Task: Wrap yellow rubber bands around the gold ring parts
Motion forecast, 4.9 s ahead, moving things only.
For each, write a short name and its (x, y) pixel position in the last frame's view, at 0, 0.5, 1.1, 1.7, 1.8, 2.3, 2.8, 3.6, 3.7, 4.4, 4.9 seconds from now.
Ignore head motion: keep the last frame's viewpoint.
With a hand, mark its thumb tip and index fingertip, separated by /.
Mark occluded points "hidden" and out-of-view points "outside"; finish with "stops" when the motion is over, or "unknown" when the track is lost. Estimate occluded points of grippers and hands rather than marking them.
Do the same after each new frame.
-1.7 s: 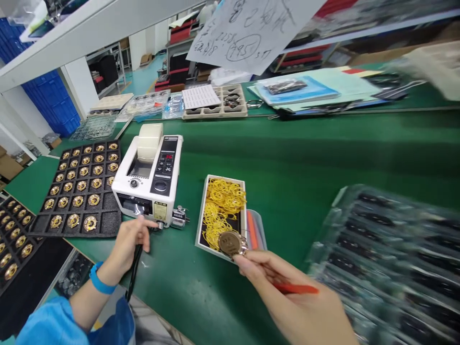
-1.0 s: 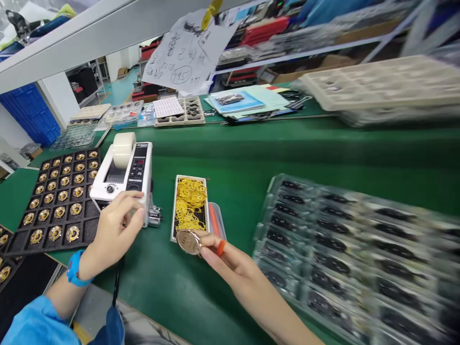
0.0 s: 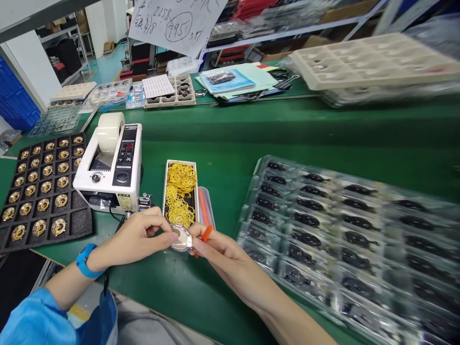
orange plastic stick: (206, 235) (206, 233) (206, 233) (205, 233) (208, 232) (203, 237) (245, 184) (296, 196) (298, 220) (223, 242) (208, 274)
gold watch case ring: (180, 239) (179, 240) (178, 241) (177, 238) (178, 235) (166, 255) (207, 192) (232, 159) stops
gold watch case ring: (61, 200) (61, 200) (61, 200) (61, 200) (61, 200) (61, 200) (61, 201) (60, 202) (43, 186) (163, 215) (162, 216)
left hand: (178, 237)/(169, 246) (177, 233)/(166, 244) (179, 232)/(169, 244) (178, 232)/(167, 243) (174, 227)/(158, 231) (198, 270)/(198, 247) (72, 201)/(83, 202) (59, 198)/(55, 200) (56, 187)/(51, 190) (166, 221)/(171, 202) (164, 218)/(169, 200)
right hand: (193, 236)/(188, 251) (190, 234)/(188, 247) (192, 236)/(187, 247) (190, 236)/(188, 248) (192, 234)/(189, 245) (189, 246)/(176, 251) (222, 193)/(220, 194) (264, 179)/(249, 192) (270, 193)/(241, 210) (197, 233)/(184, 234) (190, 257)/(168, 254)

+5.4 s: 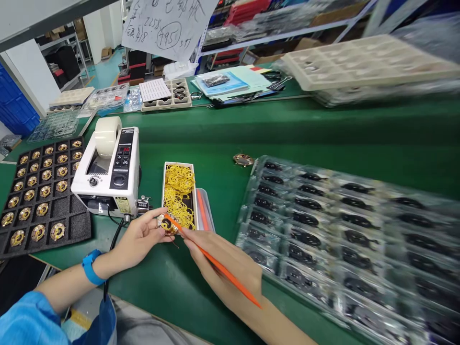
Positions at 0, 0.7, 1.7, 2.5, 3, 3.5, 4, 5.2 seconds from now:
orange plastic stick: (212, 260) (257, 257) (192, 237) (222, 230) (270, 221) (206, 229) (204, 229) (183, 230)
gold watch case ring: (167, 224) (160, 229) (170, 236) (163, 231) (160, 236) (164, 226) (170, 227) (167, 227)
left hand: (172, 229)/(173, 208) (174, 233)/(169, 220) (173, 250)/(183, 222) (173, 229)/(166, 224) (167, 221)/(166, 226) (172, 233)/(171, 214) (176, 242)/(175, 218) (177, 229)/(167, 223)
right hand: (189, 242)/(177, 230) (218, 237)/(201, 235) (181, 231)/(175, 235) (207, 222)/(213, 235) (268, 220)/(257, 219) (189, 223)/(184, 235) (177, 226)/(180, 236) (174, 225)/(175, 233)

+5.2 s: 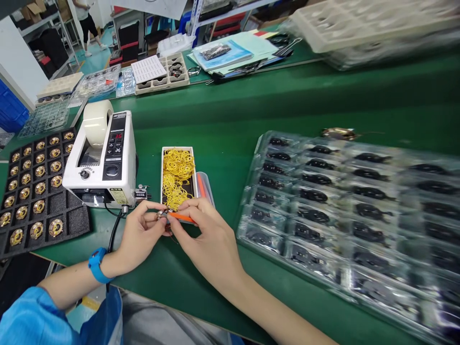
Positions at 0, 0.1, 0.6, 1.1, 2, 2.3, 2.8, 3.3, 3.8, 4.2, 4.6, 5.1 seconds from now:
orange plastic stick: (183, 218) (183, 217) (187, 213) (210, 270) (196, 243) (196, 242) (195, 240) (194, 235) (195, 239) (199, 250) (196, 255) (204, 242)
gold watch case ring: (165, 217) (166, 216) (167, 222) (155, 217) (166, 226) (166, 225) (166, 225) (163, 224) (166, 222) (159, 226) (157, 226) (164, 225)
left hand: (175, 218)/(166, 212) (176, 217)/(165, 212) (173, 218)/(164, 214) (164, 219)/(160, 220) (168, 226)/(177, 211) (168, 228)/(177, 213) (167, 229)/(175, 213) (168, 228)/(175, 214) (174, 222)/(162, 220) (173, 226)/(161, 225) (171, 232)/(164, 232) (177, 227)/(165, 233)
right hand: (173, 214)/(174, 222) (173, 213)/(175, 221) (171, 212)/(173, 218) (178, 237)/(174, 240) (175, 223)/(170, 224) (174, 222)/(169, 225) (175, 223)/(168, 222) (174, 222)/(169, 223) (171, 225)/(172, 220) (176, 226)/(170, 228) (174, 231)/(178, 247) (172, 225)/(183, 251)

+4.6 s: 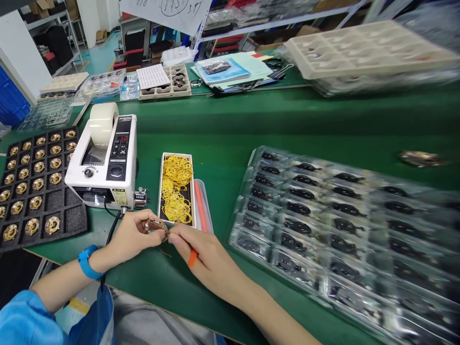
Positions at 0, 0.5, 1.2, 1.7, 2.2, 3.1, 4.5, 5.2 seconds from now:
orange plastic stick: (193, 258) (201, 245) (209, 233) (225, 253) (209, 226) (199, 229) (191, 235) (242, 148)
gold watch case ring: (156, 228) (162, 227) (167, 226) (176, 223) (180, 225) (172, 229) (164, 243) (215, 157)
piece of clear film: hidden hidden hidden (98, 201) (147, 212) (170, 232) (165, 238) hidden
left hand: (169, 234)/(162, 234) (177, 229)/(163, 235) (162, 237)/(178, 227) (92, 201)/(93, 212) (145, 209)/(137, 225) (170, 230)/(157, 240) (189, 255)/(188, 233) (59, 222)/(57, 220)
right hand: (172, 233)/(175, 249) (172, 227)/(180, 253) (180, 220)/(182, 238) (184, 230)/(184, 235) (186, 221)/(180, 229) (182, 227)/(182, 239) (177, 233)/(172, 240) (215, 153)/(220, 164)

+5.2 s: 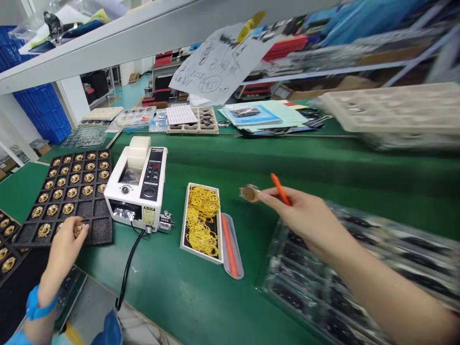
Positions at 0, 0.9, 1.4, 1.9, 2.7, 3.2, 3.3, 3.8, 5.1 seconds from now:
orange plastic stick: (281, 191) (263, 242) (242, 279) (240, 297) (223, 300) (249, 302) (245, 296) (216, 293) (215, 271)
gold watch case ring: (250, 194) (282, 192) stops
gold watch case ring: (80, 230) (180, 246) (182, 233) (181, 229) (184, 229) (190, 237) (194, 241) (192, 246) (189, 248)
left hand: (88, 225)/(86, 224) (185, 242)/(184, 232) (187, 239)/(188, 225) (183, 234)/(183, 217) (183, 234)/(185, 217) (189, 241)/(194, 224) (193, 246)/(198, 228) (192, 245)/(198, 233) (191, 266)/(199, 244)
right hand: (250, 190)/(256, 202) (263, 219)/(230, 239) (219, 263)/(208, 267) (215, 281)/(200, 271) (219, 290)/(195, 278) (223, 279)/(210, 272) (224, 275)/(211, 266) (216, 285)/(191, 269) (201, 254)/(196, 255)

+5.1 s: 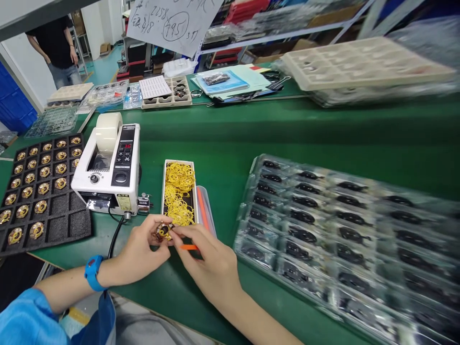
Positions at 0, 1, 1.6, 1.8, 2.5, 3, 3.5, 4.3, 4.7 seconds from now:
orange plastic stick: (189, 247) (221, 222) (296, 199) (289, 201) (206, 229) (204, 232) (187, 229) (188, 232) (207, 267)
gold watch case ring: (164, 231) (154, 221) (155, 222) (158, 221) (170, 227) (172, 227) (167, 224) (168, 226) (161, 231)
left hand: (168, 246)/(174, 223) (163, 233)/(157, 212) (163, 232)/(161, 213) (162, 227)/(165, 211) (172, 236)/(179, 214) (178, 237)/(180, 215) (178, 227)/(176, 219) (173, 230)/(175, 226) (173, 234)/(165, 234)
right hand: (176, 233)/(171, 235) (205, 215)/(205, 228) (269, 197)/(256, 200) (251, 197)/(241, 200) (176, 226)/(177, 233) (178, 224)/(177, 231) (176, 224)/(174, 232) (176, 224)/(175, 231) (176, 244)/(164, 246)

